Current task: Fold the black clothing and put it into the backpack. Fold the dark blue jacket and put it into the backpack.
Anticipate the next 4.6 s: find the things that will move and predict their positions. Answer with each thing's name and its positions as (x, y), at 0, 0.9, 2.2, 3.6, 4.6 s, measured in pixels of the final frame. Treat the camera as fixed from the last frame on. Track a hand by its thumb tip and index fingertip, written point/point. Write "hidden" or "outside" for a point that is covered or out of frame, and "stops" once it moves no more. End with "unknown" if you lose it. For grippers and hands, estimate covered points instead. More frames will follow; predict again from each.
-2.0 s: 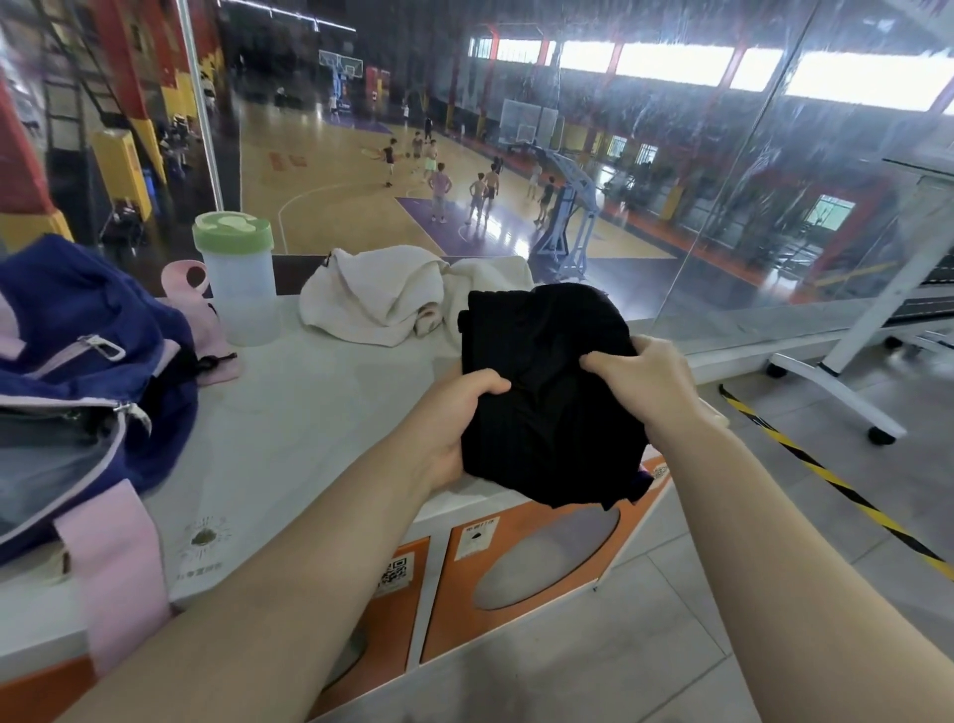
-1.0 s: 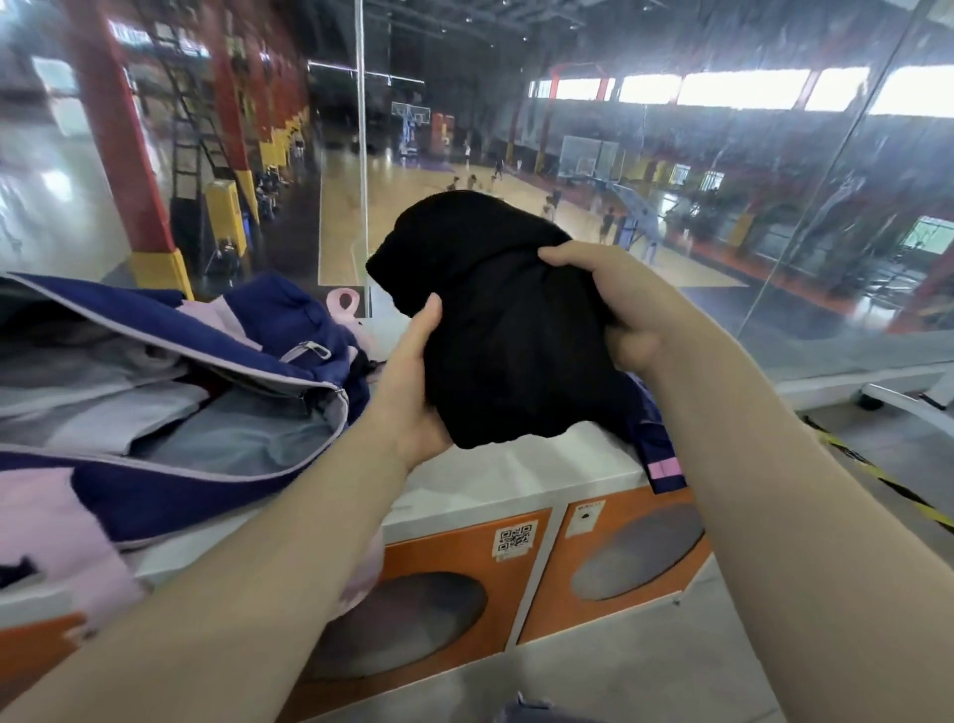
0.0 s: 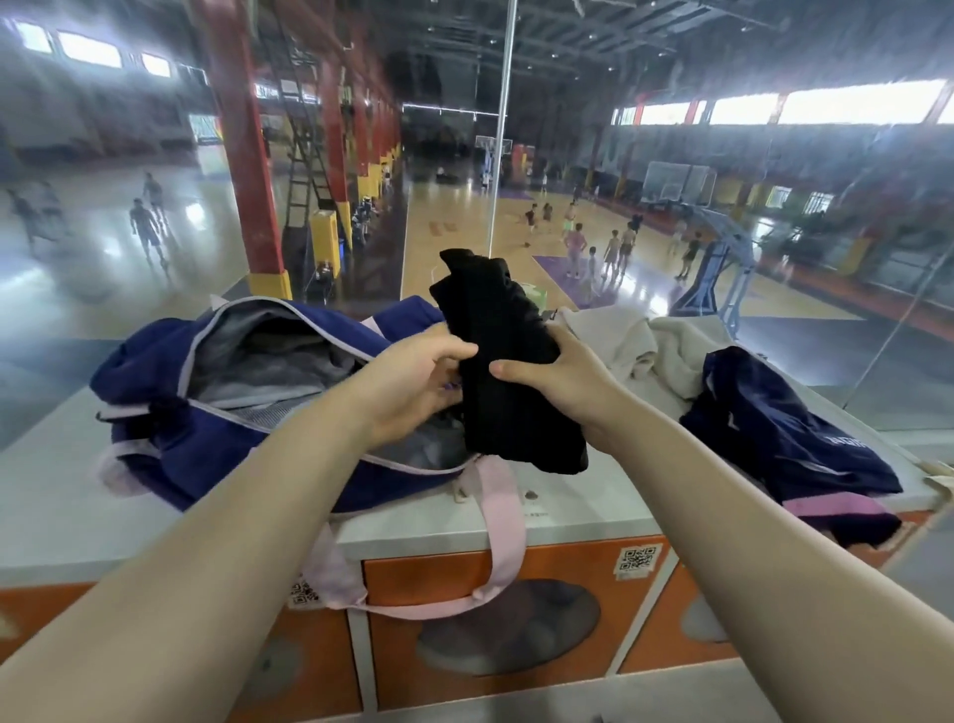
black clothing: (510, 365) (519, 403) (400, 403) (402, 394) (391, 402)
blue bag with pink straps: (276, 402) (295, 414) (292, 404) (290, 415) (394, 404)
left hand: (474, 346)/(498, 332) (352, 390)/(347, 379) (341, 281)/(363, 281) (372, 304)/(384, 291) (726, 469)/(731, 433)
right hand: (488, 365)/(504, 337) (498, 403)/(490, 383) (387, 365)/(405, 351) (379, 393)/(390, 388) (764, 442)/(793, 430)

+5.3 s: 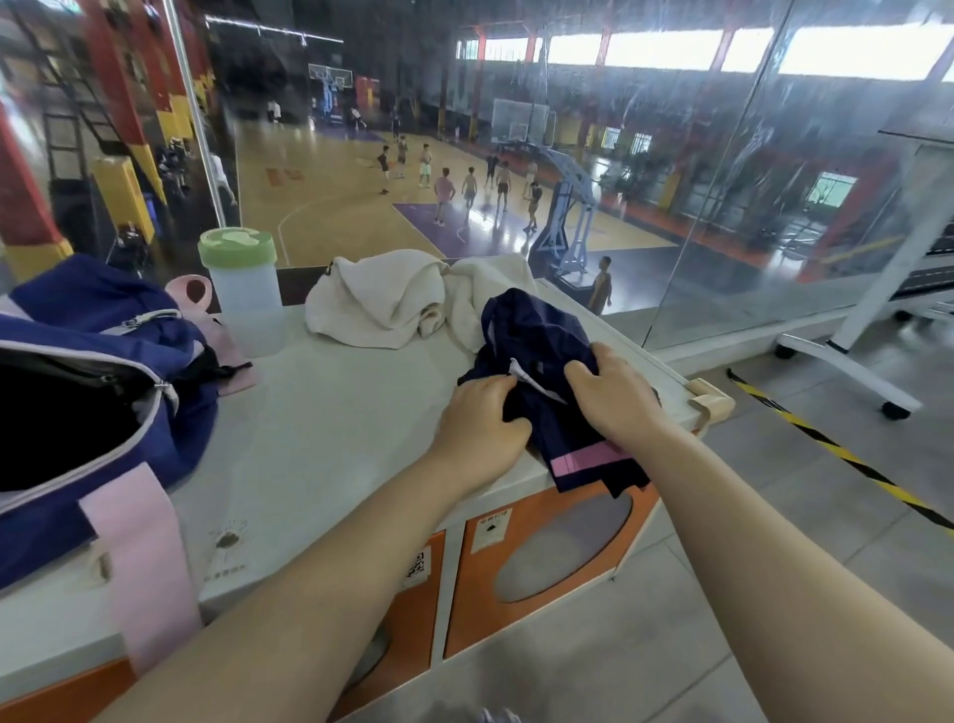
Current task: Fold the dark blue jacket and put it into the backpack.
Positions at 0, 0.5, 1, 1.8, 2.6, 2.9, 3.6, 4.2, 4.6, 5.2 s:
dark blue jacket with white trim: (540, 358) (532, 352) (536, 346) (567, 277) (489, 340) (481, 341) (491, 354) (565, 333) (500, 197) (142, 362)
dark blue shorts with pink and white stripes: (586, 447) (558, 451) (549, 437) (571, 399) (509, 434) (500, 441) (479, 463) (468, 473) (470, 449) (491, 395)
left hand: (518, 420)/(530, 393) (494, 410)/(494, 333) (481, 389)/(477, 334) (530, 446)/(528, 404) (437, 311)/(471, 332) (444, 334)/(453, 310) (450, 335)/(450, 329) (459, 372)/(434, 346) (421, 304)/(448, 322) outside/(169, 390)
right hand: (574, 363)/(574, 373) (494, 404)/(535, 340) (561, 348)/(560, 338) (634, 265)/(638, 242) (502, 347)/(488, 326) (502, 355)/(484, 340) (460, 338)/(458, 332) (597, 285)/(592, 264) (517, 136)/(511, 117) (249, 154)/(257, 145)

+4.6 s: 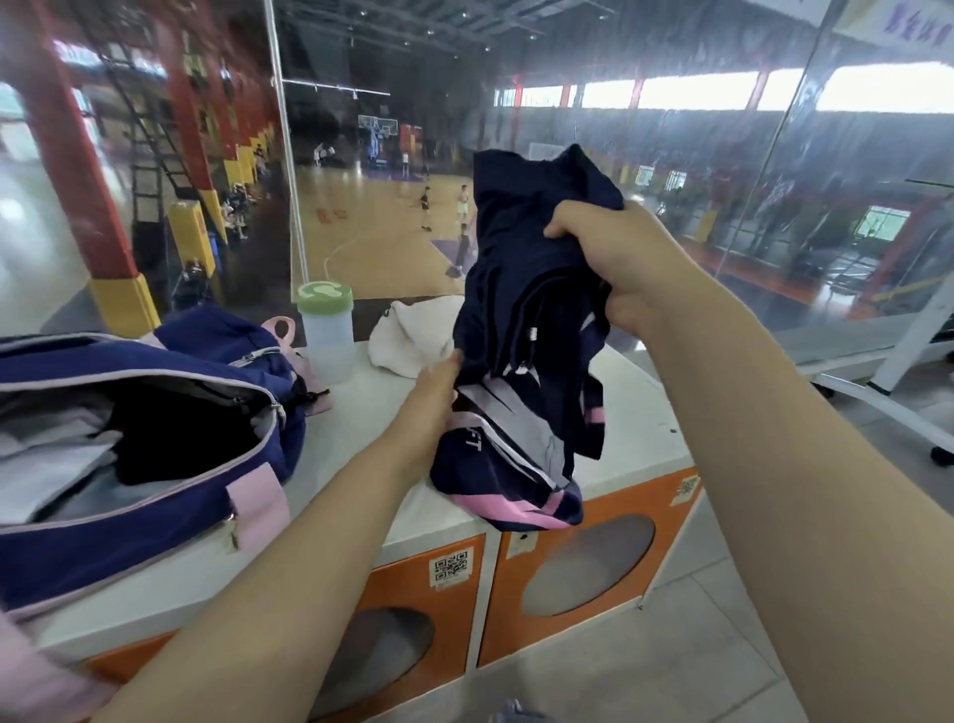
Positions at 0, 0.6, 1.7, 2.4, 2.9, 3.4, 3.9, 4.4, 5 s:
dark blue jacket with white trim: (534, 283) (354, 383) (150, 522) (83, 492) (134, 399) (164, 413) (186, 424) (178, 434) (150, 432)
dark blue shorts with pink and white stripes: (504, 470) (521, 424) stops
blue bag with pink straps: (134, 455) (134, 455) (134, 455) (39, 460) (68, 443) (77, 447) (81, 451) (67, 451) (10, 466)
left hand: (470, 348)/(490, 361) (214, 394)/(307, 409) (136, 477)/(155, 492) outside/(11, 255) outside/(20, 223) outside/(25, 222) outside/(49, 229) outside/(42, 229) (214, 355)/(218, 405)
right hand: (546, 234)/(542, 221) (379, 264)/(386, 260) (173, 456)/(209, 438) (62, 439)/(76, 420) (141, 344)/(157, 350) (179, 345)/(198, 338) (150, 362)/(174, 346) (136, 393)/(178, 370) (286, 398)/(279, 402)

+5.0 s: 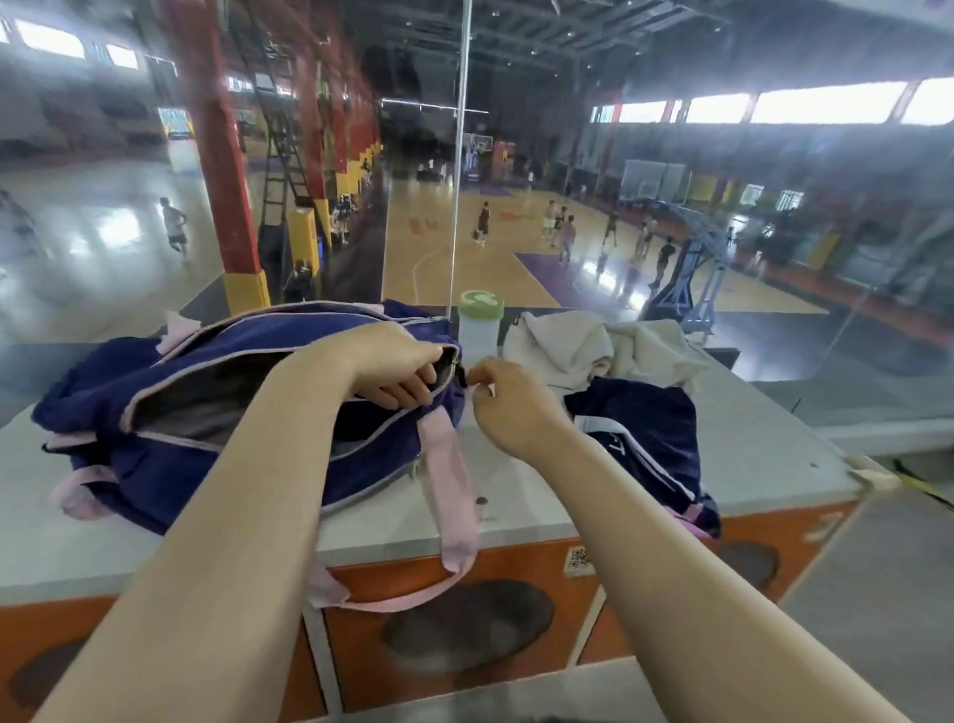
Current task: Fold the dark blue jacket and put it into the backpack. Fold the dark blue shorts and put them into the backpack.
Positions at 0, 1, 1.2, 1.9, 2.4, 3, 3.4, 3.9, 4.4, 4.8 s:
dark blue shorts with pink and white stripes: (644, 444) (632, 453) (621, 457) (610, 409) (521, 403) (511, 413) (516, 411) (422, 451) (358, 383) (391, 391)
blue bag with pink straps: (246, 417) (285, 416) (285, 416) (285, 416) (285, 416) (266, 416) (265, 415) (263, 407) (262, 401) (271, 394)
left hand: (439, 347)/(435, 387) (618, 412)/(614, 438) (619, 409)/(624, 432) (567, 383)/(577, 380) (321, 403)/(307, 419) (301, 302)/(339, 315) (293, 274)/(332, 282) (284, 261)/(307, 267) (288, 242)/(318, 242) (295, 241)/(325, 236)
right hand: (482, 388)/(471, 391) (636, 426)/(635, 442) (636, 431)/(628, 434) (634, 388)/(620, 371) (533, 381)/(534, 376) (504, 390)/(513, 389) (510, 377)/(511, 392) (406, 420)/(382, 411) (335, 305)/(313, 304) (406, 337)/(404, 347)

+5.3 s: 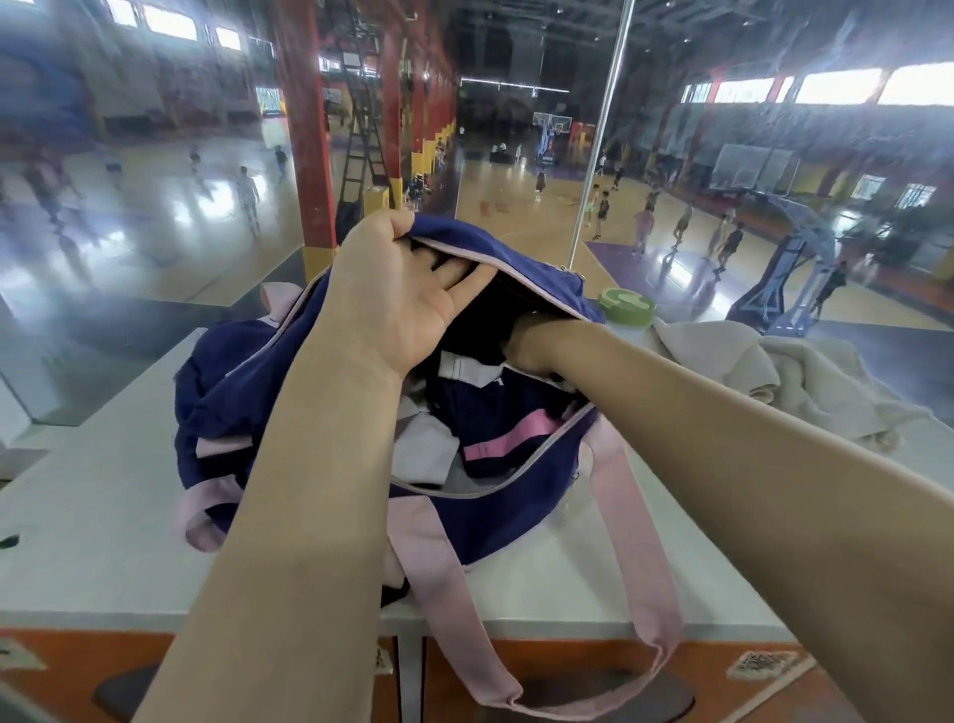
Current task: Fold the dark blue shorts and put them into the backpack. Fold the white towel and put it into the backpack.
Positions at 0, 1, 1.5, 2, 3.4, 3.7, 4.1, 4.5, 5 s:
dark blue shorts with pink and white stripes: (499, 410) (489, 410) (493, 431) (511, 433) stops
white towel with dark print: (713, 358) (713, 358) (713, 358) (713, 358) (718, 389) (736, 435) (771, 539) (768, 517) (790, 510)
blue bag with pink straps: (380, 402) (375, 409) (374, 415) (366, 416) stops
left hand: (425, 221)/(460, 218) (427, 228)/(460, 214) (430, 231)/(461, 222) (608, 353)/(585, 410) (683, 468)/(680, 396) (710, 478)/(683, 479) (729, 634)/(753, 584) (752, 599)/(741, 586) (647, 456)/(652, 457)
right hand: (512, 337)/(518, 332) (441, 333)/(453, 321) (451, 361)/(470, 337) (595, 454)/(550, 449) (724, 433)/(724, 437) (761, 492)/(749, 486) (848, 625)/(790, 518) (806, 586)/(781, 573) (925, 502)/(889, 478)

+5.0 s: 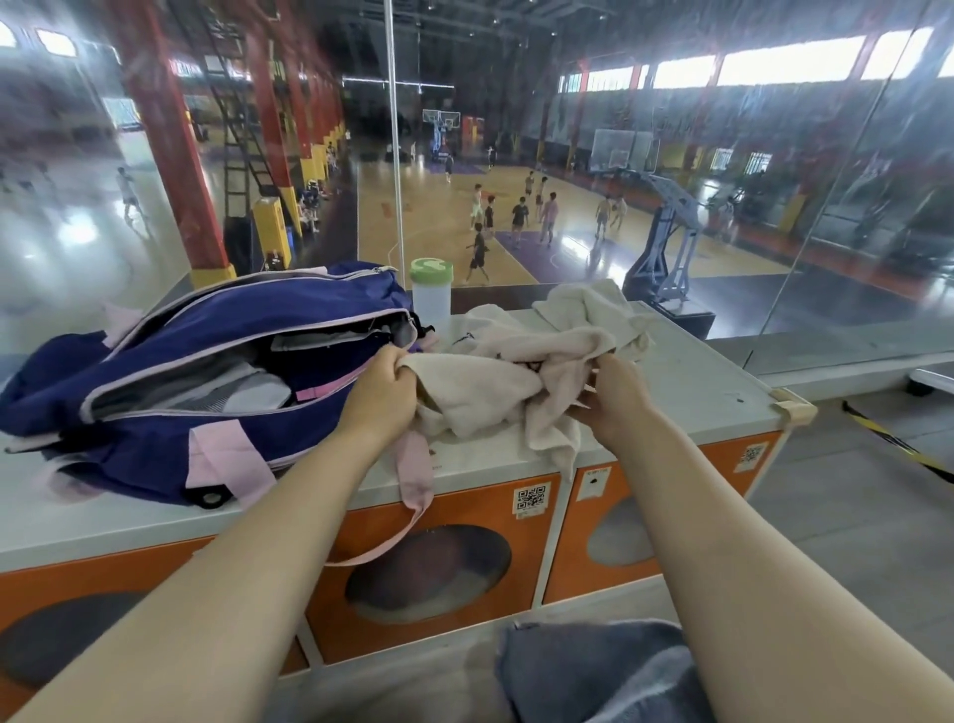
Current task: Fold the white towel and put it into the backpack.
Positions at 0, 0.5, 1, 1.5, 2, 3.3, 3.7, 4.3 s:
white towel with dark print: (507, 380) (505, 399) (510, 392) (522, 387) (497, 432) (508, 410) (511, 403) (506, 418)
left hand: (408, 361)/(418, 364) (449, 351)/(456, 331) (485, 368)/(446, 326) (473, 383)/(455, 340) (447, 389)/(431, 397) (477, 428)/(465, 421) (473, 372)/(457, 370) (446, 372)/(459, 379)
right hand: (586, 360)/(577, 353) (587, 339)/(611, 310) (530, 334)/(508, 335) (600, 310)/(582, 313) (552, 399)/(543, 362) (545, 329)/(537, 332) (548, 321)/(542, 322) (530, 336)/(528, 335)

